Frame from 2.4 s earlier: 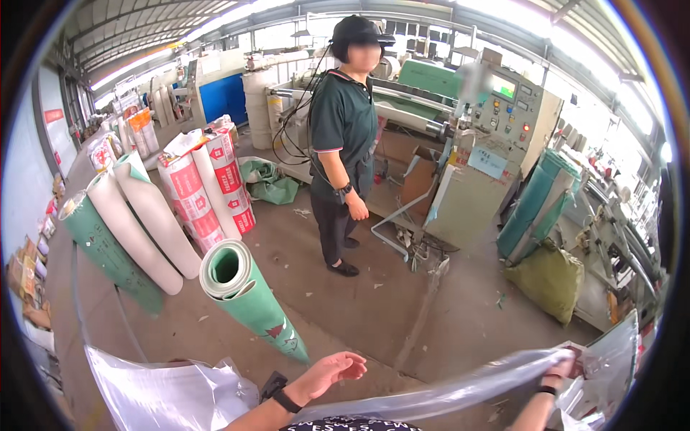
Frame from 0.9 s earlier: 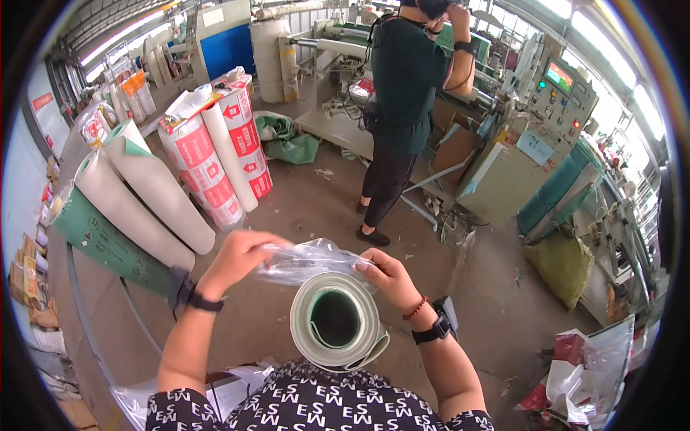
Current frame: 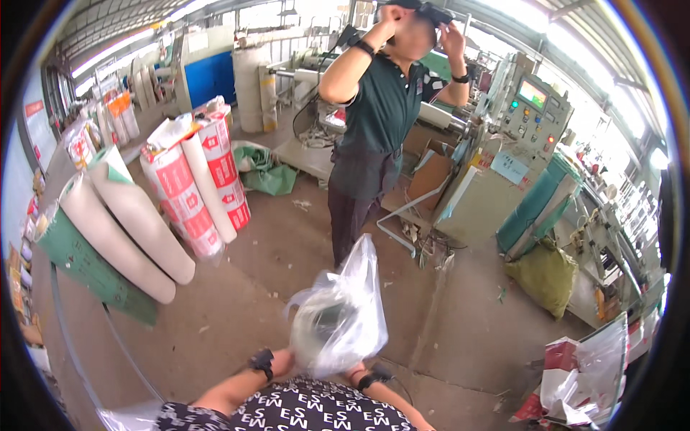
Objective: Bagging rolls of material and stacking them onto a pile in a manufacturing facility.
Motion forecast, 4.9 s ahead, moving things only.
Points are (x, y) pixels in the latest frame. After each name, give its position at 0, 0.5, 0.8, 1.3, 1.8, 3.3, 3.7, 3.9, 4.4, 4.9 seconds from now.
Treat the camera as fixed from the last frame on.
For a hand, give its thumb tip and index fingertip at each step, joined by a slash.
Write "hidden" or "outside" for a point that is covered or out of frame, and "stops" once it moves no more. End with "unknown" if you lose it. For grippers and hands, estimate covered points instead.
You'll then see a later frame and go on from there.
green roll of material: (327, 334) (288, 349) (244, 365) (271, 350) (324, 363) (562, 301) stops
clear plastic bag: (343, 312) (303, 324) (263, 346) (257, 362) (319, 364) (460, 329) (473, 297) (474, 283) (526, 253) (518, 284)
left hand: (292, 364)/(291, 361) (278, 340)/(283, 330) (269, 341)/(273, 334) (269, 336)/(273, 334) (328, 387)/(336, 391) (426, 324)/(426, 322) (463, 289)/(467, 290) (461, 283)/(463, 277) (483, 247)/(458, 222) (513, 309)/(500, 307)
right hand: (335, 357)/(337, 343) (320, 372)/(315, 338) (300, 377)/(290, 348) (289, 372)/(284, 341) (351, 365)/(346, 374) (467, 371)/(455, 380) (480, 310)/(449, 301) (473, 321)/(461, 309) (544, 213)/(542, 219) (539, 281)/(528, 267)

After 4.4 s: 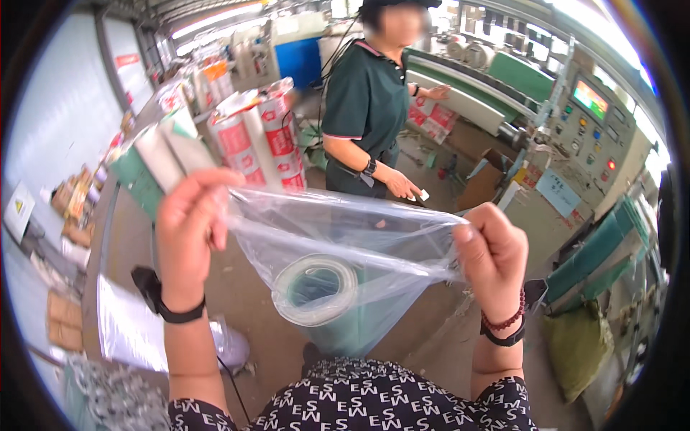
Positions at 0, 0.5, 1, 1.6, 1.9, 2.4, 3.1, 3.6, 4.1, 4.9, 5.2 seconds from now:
clear plastic bag: (340, 259) (337, 301) (367, 310) (384, 288) (383, 239) (339, 276) (400, 283) (360, 292) (368, 329) (384, 329) (377, 335)
left hand: (210, 198)/(221, 178) (279, 311)/(304, 312) (248, 248)/(291, 233) (419, 207)/(429, 215) (358, 335)/(346, 231) (376, 326)/(386, 315) (360, 336)/(369, 307) (318, 312)/(400, 328) (357, 318)/(369, 322) (369, 301)/(373, 286) (377, 297)/(378, 284)
right hand: (463, 228)/(467, 240) (409, 333)/(401, 301) (463, 255)/(444, 242) (341, 331)/(321, 305) (359, 265)/(359, 299) (350, 316)/(318, 287) (350, 320)/(331, 309) (337, 335)/(319, 322) (387, 386)/(381, 380) (418, 319)/(406, 292) (395, 351)/(365, 347)

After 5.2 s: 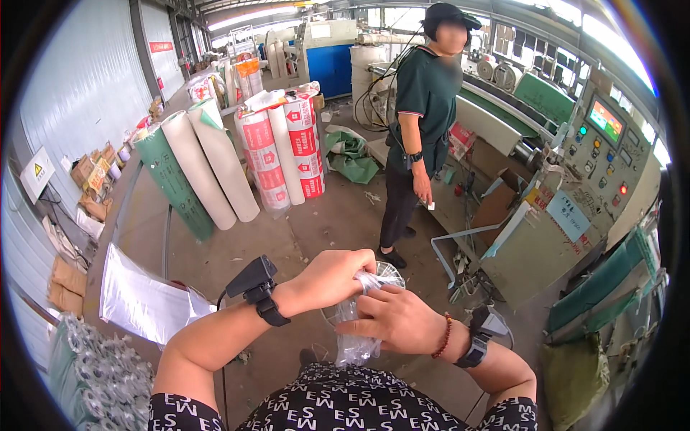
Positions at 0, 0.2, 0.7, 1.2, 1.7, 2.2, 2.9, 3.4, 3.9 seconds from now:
clear plastic bag: (358, 318) (362, 308) (392, 311) (388, 317) (384, 317) (390, 316) (379, 318) (383, 326) (383, 331)
left hand: (364, 282)/(367, 270) (363, 279)/(367, 266) (385, 307)/(392, 301) (381, 313)/(388, 302) (377, 319)/(387, 310) (381, 329)/(404, 305) (367, 306)/(374, 282) (377, 311)/(378, 290) (380, 302)/(385, 285)
right hand: (373, 337)/(342, 325) (377, 333)/(363, 321) (394, 276)/(392, 278) (391, 291)/(391, 259) (402, 285)/(411, 263) (387, 327)/(397, 304) (391, 319)/(391, 304) (405, 323)/(390, 301) (398, 333)/(387, 316)

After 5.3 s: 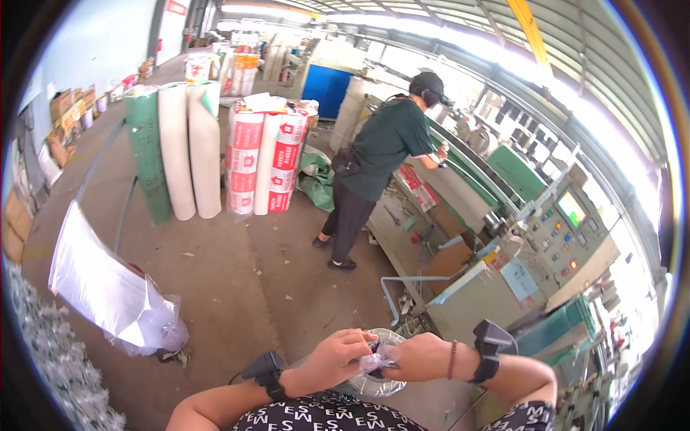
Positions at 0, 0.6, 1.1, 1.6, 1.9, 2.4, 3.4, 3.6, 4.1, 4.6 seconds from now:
green roll of material: (375, 372) (342, 372) (346, 385) (354, 387) (206, 413) (120, 427) hidden hidden hidden hidden
clear plastic bag: (375, 364) (348, 368) (378, 379) (356, 387) (206, 418) outside hidden hidden hidden hidden
left hand: (366, 365)/(369, 357) (323, 360)/(331, 342) (308, 403)/(314, 401) (298, 379)/(310, 374) (264, 420)/(277, 408) outside unknown
right hand: (385, 369)/(398, 361) (358, 369)/(358, 364) (457, 403)/(435, 393) (521, 380)/(508, 373) (443, 390)/(429, 389) (325, 384)/(317, 385) (79, 319)/(77, 324) (25, 296)/(25, 299) unknown

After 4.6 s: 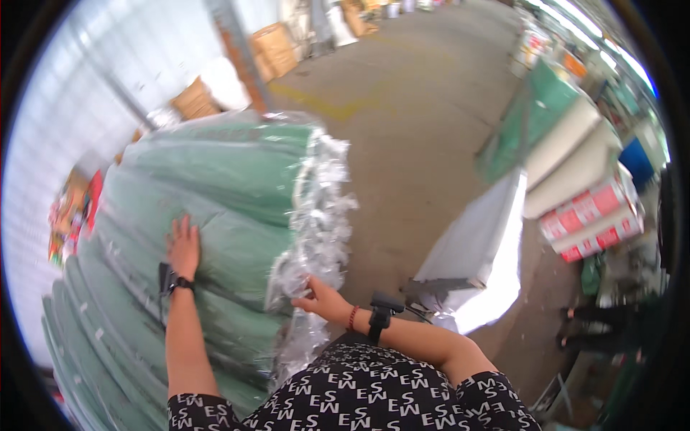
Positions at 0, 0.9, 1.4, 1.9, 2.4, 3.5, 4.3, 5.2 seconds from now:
clear plastic bag: hidden hidden hidden (449, 260) (550, 299) outside hidden outside
left hand: (193, 232)/(184, 219) (485, 339)/(486, 335) (477, 323)/(468, 309) (463, 306)/(458, 303) (563, 278)/(563, 283) outside unknown
right hand: (293, 299)/(298, 286) (439, 410)/(434, 411) outside (451, 401)/(448, 398) (437, 417)/(433, 415) outside outside unknown

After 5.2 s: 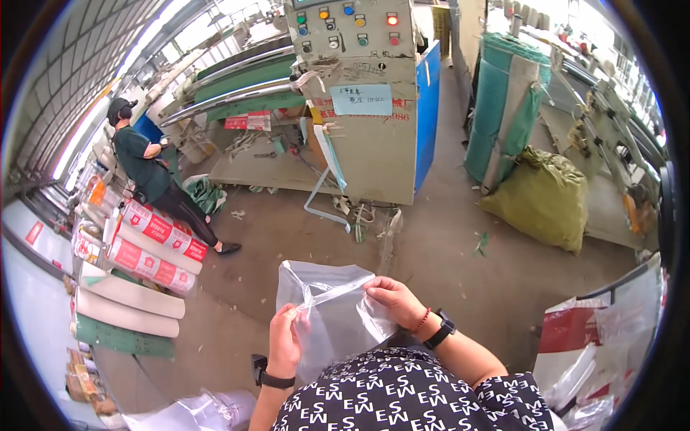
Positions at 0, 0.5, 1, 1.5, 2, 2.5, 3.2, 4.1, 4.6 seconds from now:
clear plastic bag: (329, 312) (327, 302) (349, 287) (320, 303) (457, 272) (473, 227) (346, 264) (328, 268) (286, 346)
green roll of material: hidden (219, 203) (219, 203) (219, 203) (227, 247) (263, 260) (327, 291) (327, 291) (276, 350)
left hand: (293, 311)/(298, 314) (298, 326)/(299, 327) (337, 302)/(341, 302) (260, 285)/(265, 286) (221, 276)/(226, 256) (271, 299)/(253, 290) (302, 295)/(285, 263) (324, 332)/(323, 327) (334, 350)/(332, 350)
right hand: (372, 292)/(365, 286) (357, 296)/(349, 300) (356, 304)/(357, 301) (370, 293)/(360, 299) (599, 213)/(606, 203) (447, 203)/(439, 198) (367, 282)/(336, 269) (386, 294)/(377, 293) (348, 325)/(349, 326)

